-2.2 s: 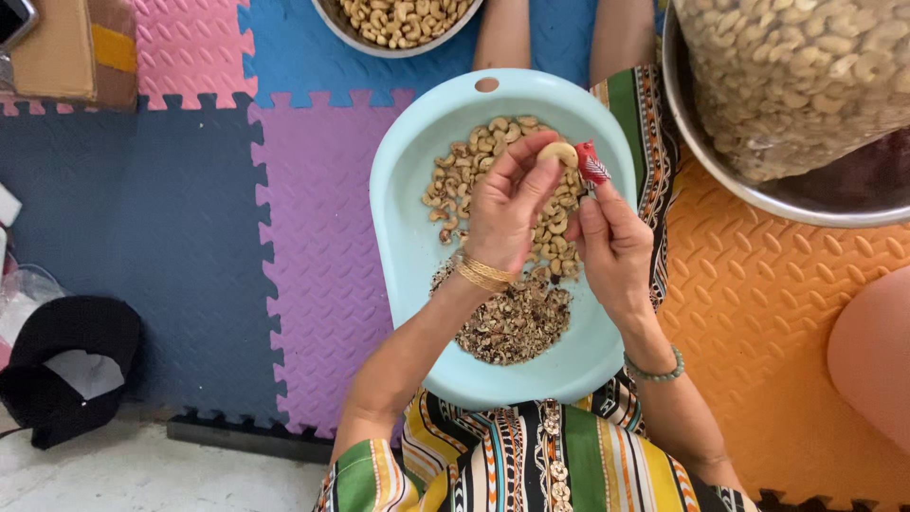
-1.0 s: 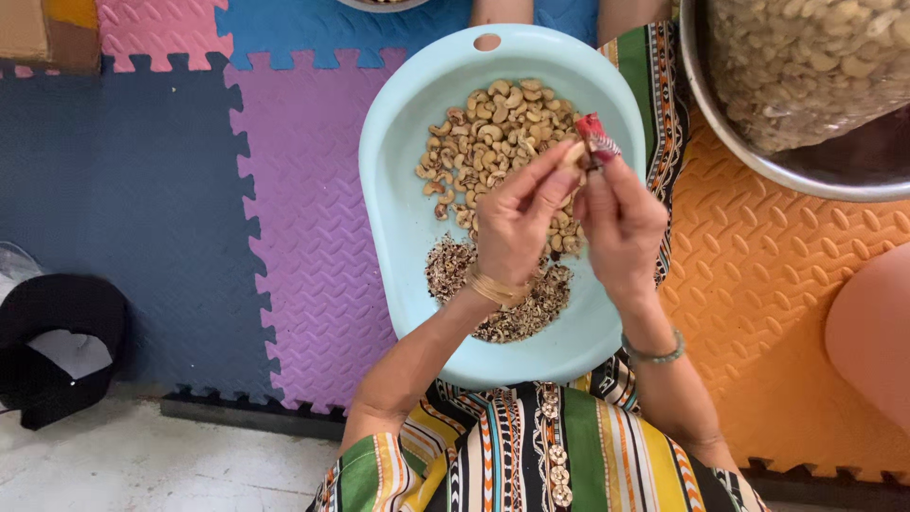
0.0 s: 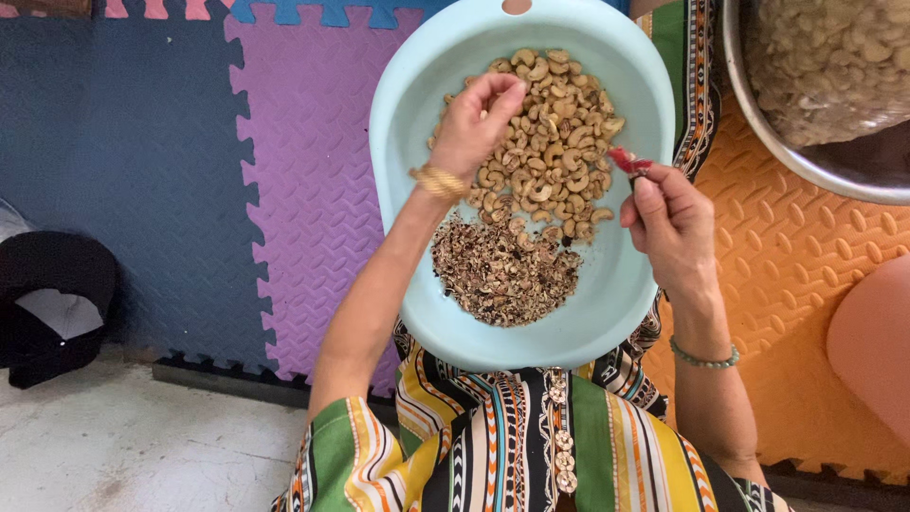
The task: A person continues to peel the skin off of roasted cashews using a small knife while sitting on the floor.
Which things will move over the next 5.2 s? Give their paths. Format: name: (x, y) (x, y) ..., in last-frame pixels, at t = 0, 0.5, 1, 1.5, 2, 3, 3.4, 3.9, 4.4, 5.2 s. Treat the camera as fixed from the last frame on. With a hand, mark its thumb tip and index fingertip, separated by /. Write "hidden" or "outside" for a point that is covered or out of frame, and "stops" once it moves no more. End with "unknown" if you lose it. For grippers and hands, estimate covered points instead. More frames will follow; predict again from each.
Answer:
small black-handled knife: (634, 182) (632, 182) (617, 180) (610, 182) (608, 184) (610, 182) (609, 177) (622, 181) (610, 198) (611, 188)
cashew nut: hidden hidden hidden (530, 165) (533, 167) (539, 189) (537, 187) (555, 201) (543, 196) (549, 208)
cashew nut: hidden hidden (583, 137) (594, 149) (600, 153) (602, 160) (602, 154) (599, 158) (596, 162) (597, 172)
left hand: (525, 94)/(527, 97) (564, 129)/(569, 118) (566, 147)/(574, 147) (579, 159)/(593, 141) (583, 164)/(599, 140) (587, 174)/(592, 152) (586, 170)/(590, 150) (588, 176)/(599, 143) (578, 179)/(597, 151) (582, 183)/(593, 160)
right hand: (644, 188)/(625, 176) (641, 188)/(622, 174) (616, 196)/(608, 159) (616, 193)/(621, 143) (620, 194)/(636, 139) (618, 199)/(623, 164) (619, 196)/(617, 167) (628, 194)/(624, 212) (620, 209)/(616, 172) (620, 198)/(612, 167)

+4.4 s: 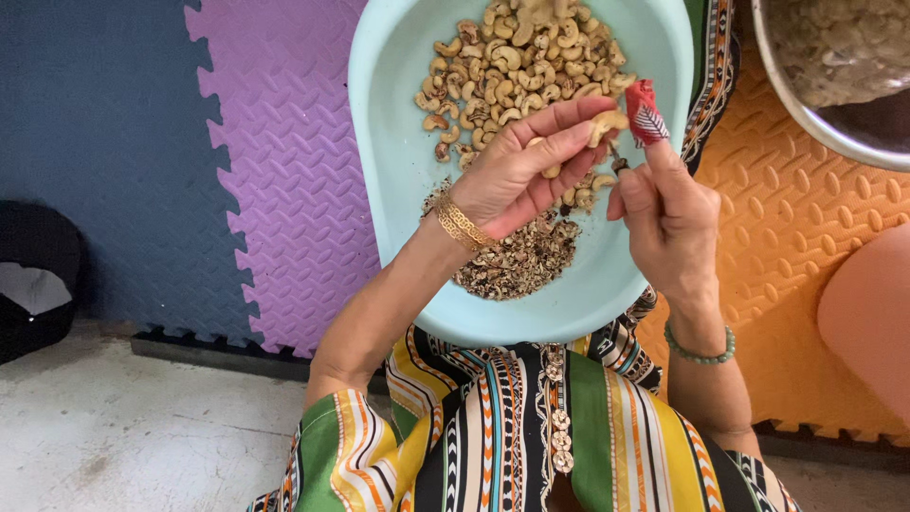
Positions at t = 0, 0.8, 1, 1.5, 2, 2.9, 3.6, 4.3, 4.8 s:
small black-handled knife: (620, 165) (622, 153) (623, 153) (653, 150) (622, 174) (626, 168) (605, 179) (596, 174) (593, 166)
cashew nut: (546, 162) (551, 176) (549, 177) (536, 145) (533, 157) (520, 166) (495, 147) (502, 154) (461, 165)
cashew nut: (607, 124) (606, 135) (605, 137) (606, 122) (610, 141) (594, 151) (547, 130) (544, 144) (518, 138)
left hand: (586, 144)/(608, 111) (589, 147)/(601, 121) (586, 149)/(598, 123) (597, 150)/(604, 114) (615, 183)/(614, 123) (583, 185)/(591, 137) (555, 149)/(561, 105) (562, 171)/(552, 142) (516, 166)/(526, 120)
right hand: (630, 177)/(629, 136) (631, 166)/(624, 130) (636, 166)/(623, 138) (660, 160)/(654, 109) (628, 184)/(620, 151) (633, 177)/(621, 135) (615, 186)/(602, 136) (603, 187)/(602, 135) (591, 182)/(594, 130)

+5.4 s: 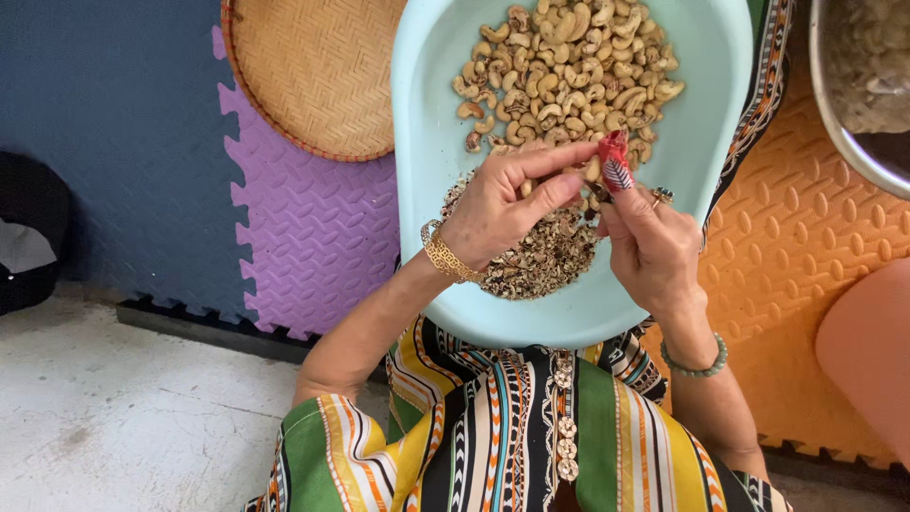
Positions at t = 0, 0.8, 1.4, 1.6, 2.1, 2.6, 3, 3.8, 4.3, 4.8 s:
small black-handled knife: (604, 198) (613, 198) (633, 210) (629, 207) (637, 211) (632, 207) (626, 189) (618, 207) (612, 218) (615, 208)
cashew nut: (526, 186) (526, 204) (356, 91) hidden hidden hidden hidden hidden hidden hidden
cashew nut: (593, 168) (580, 195) (365, 49) (352, 55) hidden hidden hidden hidden hidden hidden
left hand: (582, 184)/(602, 144) (573, 209)/(597, 169) (357, 55)/(364, 44) (368, 56)/(358, 34) (412, 137)/(416, 125) (500, 138)/(511, 104) (506, 149)/(525, 130) (586, 197)/(602, 152) (590, 219)/(599, 169) (601, 212)/(605, 167)
right hand: (610, 211)/(604, 178) (625, 204)/(614, 186) (640, 187)/(627, 183) (636, 187)/(625, 178) (645, 187)/(630, 182) (638, 188)/(619, 172) (634, 186)/(614, 166) (623, 213)/(620, 176) (618, 225)/(623, 174) (637, 216)/(613, 199)

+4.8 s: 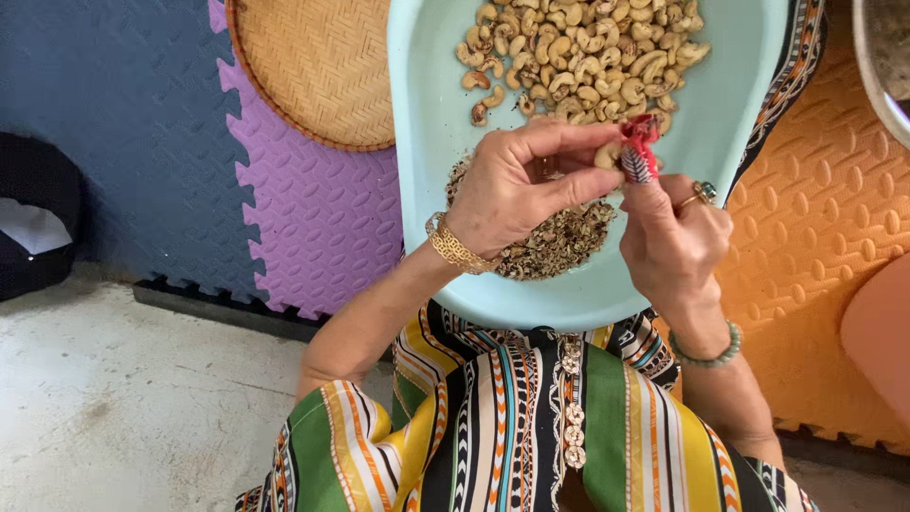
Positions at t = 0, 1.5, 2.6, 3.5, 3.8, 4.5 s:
small black-handled knife: (630, 185) (631, 181) (634, 181) (668, 188) (680, 191) (636, 188)
left hand: (613, 188)/(618, 139) (607, 181)/(619, 125) (603, 180)/(618, 133) (615, 178)/(618, 131) (598, 178)/(619, 128) (595, 178)/(620, 137)
right hand: (654, 193)/(627, 175) (643, 191)/(647, 130) (639, 195)/(638, 159) (669, 190)/(640, 160) (699, 181)/(680, 142) (648, 200)/(648, 145)

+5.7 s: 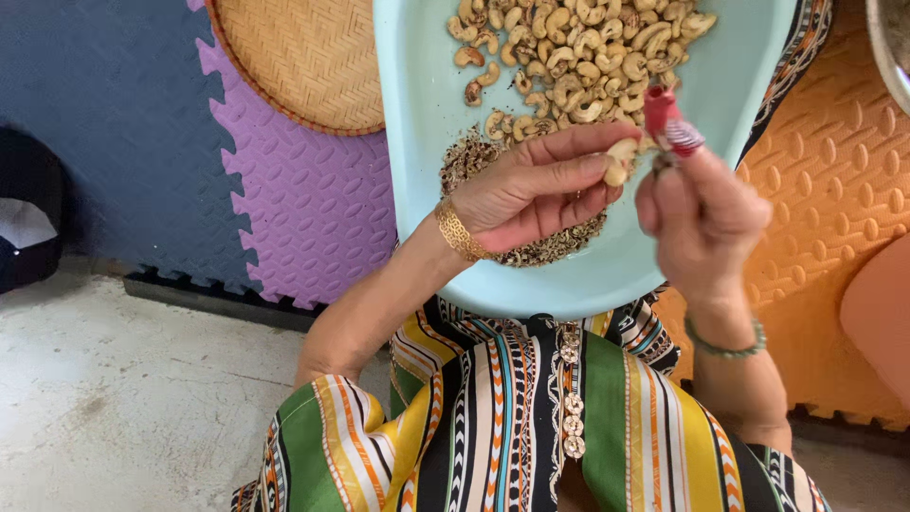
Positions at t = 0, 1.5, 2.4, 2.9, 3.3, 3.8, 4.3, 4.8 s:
small black-handled knife: (661, 165) (658, 134) (642, 159) (629, 163) (643, 202) (655, 314) (619, 377) (637, 402)
cashew nut: hidden hidden (600, 106) (610, 109) (618, 158) hidden hidden hidden
left hand: (598, 179)/(630, 138) (501, 23)/outside (590, 134)/(606, 91) (601, 137)/(614, 95) (602, 174)/(631, 126) (624, 277)/(609, 227) (628, 328)/(631, 307) (610, 367)/(611, 350)
right hand: (671, 175)/(666, 133) (666, 143)/(651, 111) (649, 172)/(637, 121) (636, 179)/(627, 151) (656, 199)/(648, 179) (690, 329)/(653, 219) (640, 409)/(653, 281) (716, 379)/(634, 301)

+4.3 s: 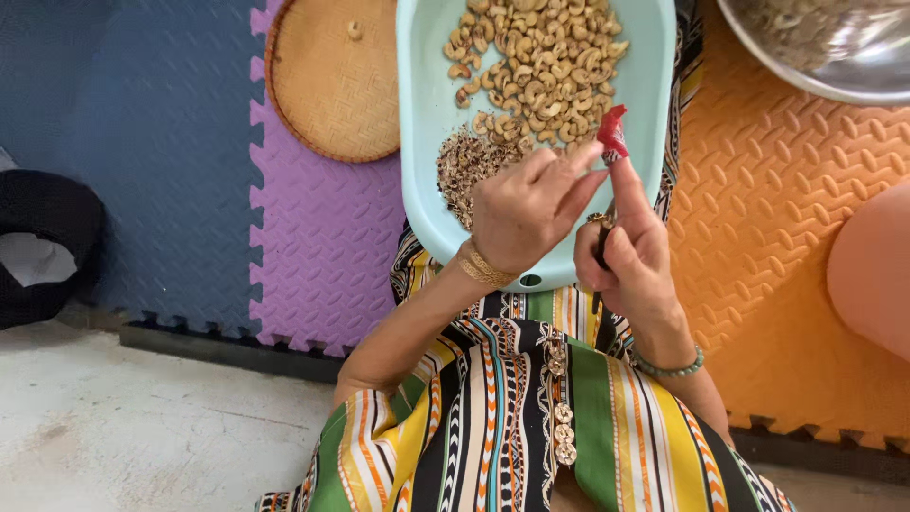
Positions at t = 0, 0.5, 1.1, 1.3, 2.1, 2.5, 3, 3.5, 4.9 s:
small black-handled knife: (603, 242) (626, 286) (612, 309) (609, 306) (621, 220) (575, 253) (570, 254) (569, 269) (576, 252)
cashew nut: hidden hidden hidden hidden hidden (528, 213) (550, 229) (553, 243) (552, 235)
left hand: (600, 178)/(598, 149) (591, 205)/(590, 190) (585, 223)/(579, 201) (589, 220)/(584, 199) (551, 194)/(569, 177) (529, 228)/(546, 200) (548, 255)/(559, 214) (549, 267)/(558, 223) (549, 256)/(542, 231)
right hand: (622, 243)/(615, 161) (682, 235)/(605, 183) (671, 263)/(609, 200) (669, 258)/(608, 197) (638, 196)/(620, 160) (580, 260)/(569, 235) (579, 263)/(566, 242) (576, 274)/(568, 258) (583, 263)/(571, 258)

